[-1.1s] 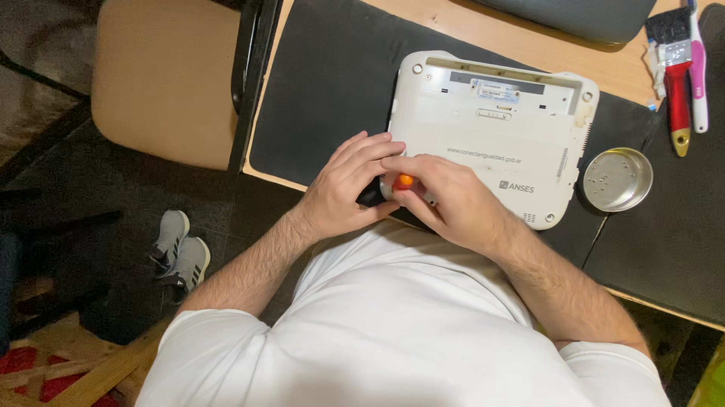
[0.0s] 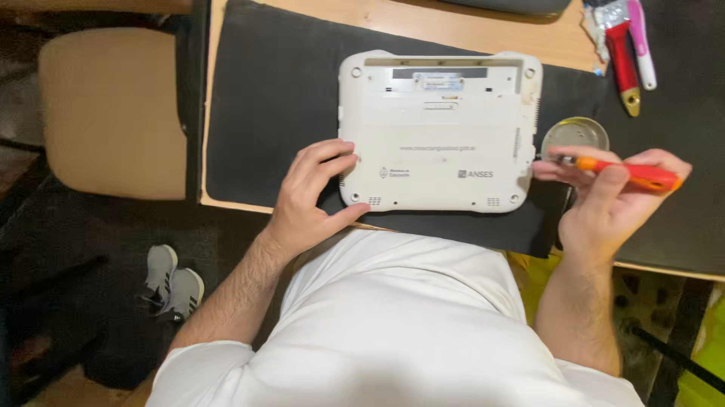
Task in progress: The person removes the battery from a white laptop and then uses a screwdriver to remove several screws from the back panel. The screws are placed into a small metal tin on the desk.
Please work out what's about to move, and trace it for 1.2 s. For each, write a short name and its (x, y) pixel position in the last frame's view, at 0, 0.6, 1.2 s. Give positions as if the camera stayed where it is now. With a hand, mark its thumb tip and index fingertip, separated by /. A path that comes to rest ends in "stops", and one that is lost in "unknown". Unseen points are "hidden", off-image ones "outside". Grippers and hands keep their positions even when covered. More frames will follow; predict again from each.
orange-red screwdriver: (621, 172) (672, 172) (585, 212)
left hand: (370, 201)/(353, 159) (385, 210)/(366, 164) (404, 200)/(384, 145)
right hand: (617, 164)/(629, 162) (653, 148)/(671, 156) (555, 169)/(568, 171)

